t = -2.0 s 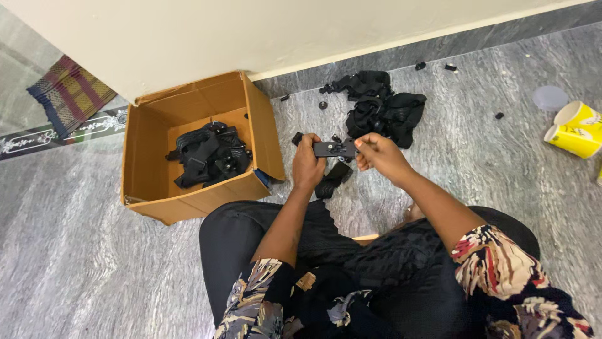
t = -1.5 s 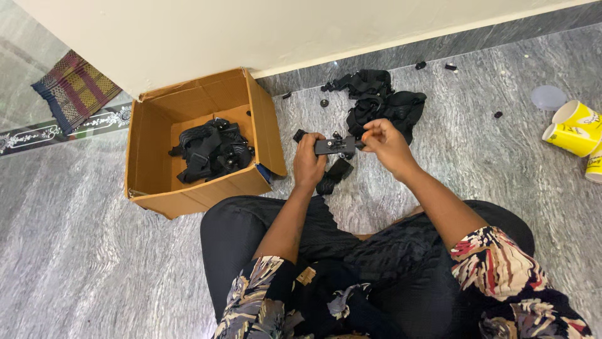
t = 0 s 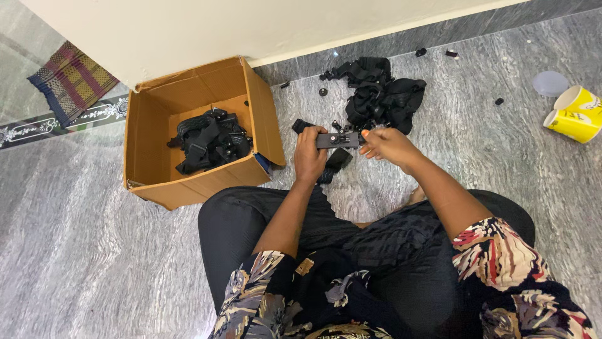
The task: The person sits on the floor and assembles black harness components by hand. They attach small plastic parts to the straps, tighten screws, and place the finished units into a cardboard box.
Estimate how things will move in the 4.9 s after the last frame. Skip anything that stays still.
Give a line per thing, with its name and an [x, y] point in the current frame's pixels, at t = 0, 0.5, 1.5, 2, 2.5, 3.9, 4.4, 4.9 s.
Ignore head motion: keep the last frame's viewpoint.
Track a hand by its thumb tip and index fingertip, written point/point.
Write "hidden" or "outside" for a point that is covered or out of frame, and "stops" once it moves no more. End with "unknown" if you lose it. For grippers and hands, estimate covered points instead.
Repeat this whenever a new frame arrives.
right hand: [364, 133]/[364, 147] [369, 135]/[368, 140] [367, 143]/[365, 137] [364, 136]/[364, 147] [372, 131]/[371, 139] [367, 134]/[366, 148] [370, 132]/[369, 143] [373, 134]/[369, 130]

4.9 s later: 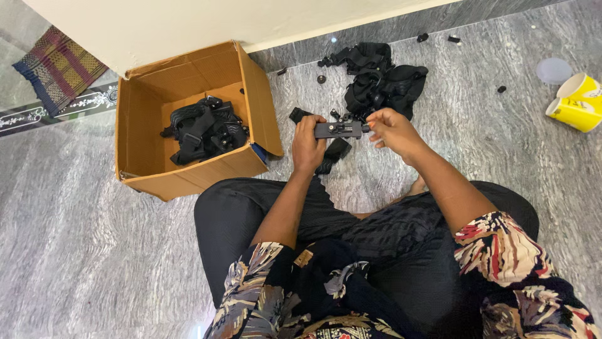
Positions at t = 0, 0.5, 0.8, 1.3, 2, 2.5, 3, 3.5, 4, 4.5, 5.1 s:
right hand: [372, 125]/[368, 122] [372, 131]/[367, 125] [367, 124]/[366, 134] [368, 137]/[365, 128] [366, 130]/[365, 126] [366, 134]/[364, 126] [363, 129]/[365, 125] [368, 123]/[369, 124] [375, 110]/[371, 127] [370, 114]/[374, 131] [372, 111]/[371, 126]

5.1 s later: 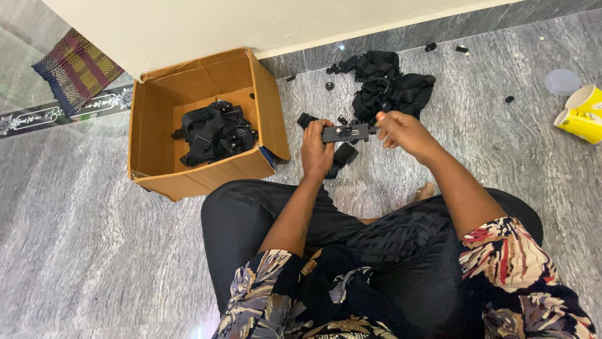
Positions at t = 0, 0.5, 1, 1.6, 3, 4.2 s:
right hand: [380, 116]/[378, 130] [376, 131]/[377, 124] [372, 138]/[371, 126] [369, 133]/[368, 135] [380, 112]/[375, 137] [374, 119]/[373, 134]

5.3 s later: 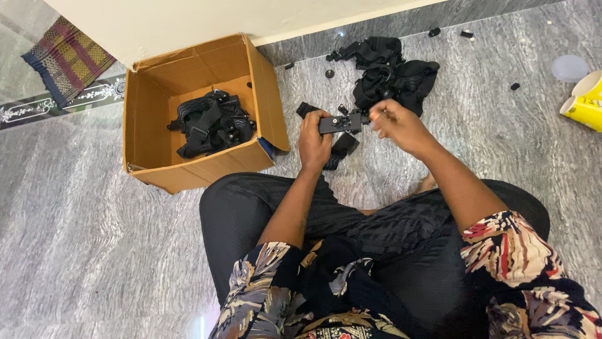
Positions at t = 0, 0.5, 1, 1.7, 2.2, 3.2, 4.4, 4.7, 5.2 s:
right hand: [374, 116]/[374, 118] [369, 128]/[369, 119] [369, 129]/[367, 122] [376, 111]/[369, 118] [368, 128]/[369, 119] [368, 127]/[364, 120] [367, 117]/[367, 126] [366, 129]/[365, 122] [367, 124]/[364, 124]

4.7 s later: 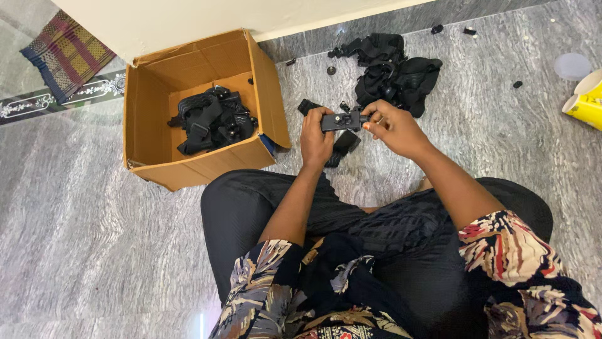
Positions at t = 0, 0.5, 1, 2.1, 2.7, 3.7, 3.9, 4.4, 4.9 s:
right hand: [367, 126]/[367, 118] [369, 121]/[366, 121] [374, 106]/[367, 125] [368, 119]/[369, 128] [374, 114]/[369, 119] [365, 132]/[364, 123] [369, 113]/[365, 128] [371, 117]/[368, 126] [365, 133]/[365, 118]

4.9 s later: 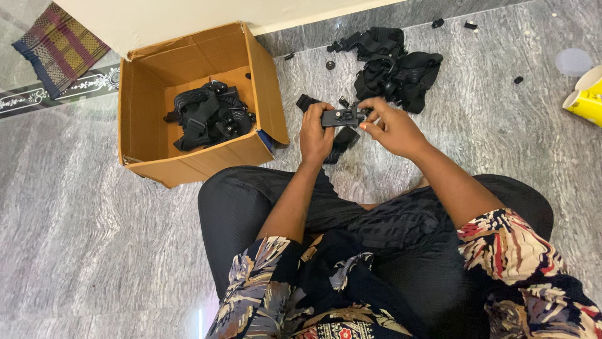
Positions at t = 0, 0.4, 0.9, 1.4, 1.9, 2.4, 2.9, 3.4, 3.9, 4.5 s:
black phone clamp mount: [340, 117] [341, 117] [342, 122] [345, 121] [267, 81] [224, 114] stops
black strap harness: [337, 137] [337, 137] [337, 137] [337, 137] [337, 137] [329, 129] [327, 125] [343, 123] [351, 133] [368, 128]
left hand: [331, 121]/[329, 109] [331, 121]/[329, 109] [337, 127]/[337, 111] [339, 127]/[340, 110] [282, 83]/[287, 78] [333, 134]/[322, 111] [331, 135]/[321, 129] [303, 98]/[311, 106] [309, 98]/[319, 109] [363, 143]/[360, 110]
right hand: [365, 127]/[365, 111] [363, 126]/[364, 113] [359, 126]/[373, 121] [363, 116]/[378, 125] [376, 106]/[378, 117] [372, 112]/[377, 118] [370, 116]/[374, 119] [366, 123]/[371, 98] [352, 147]/[357, 127] [379, 125]/[369, 100]

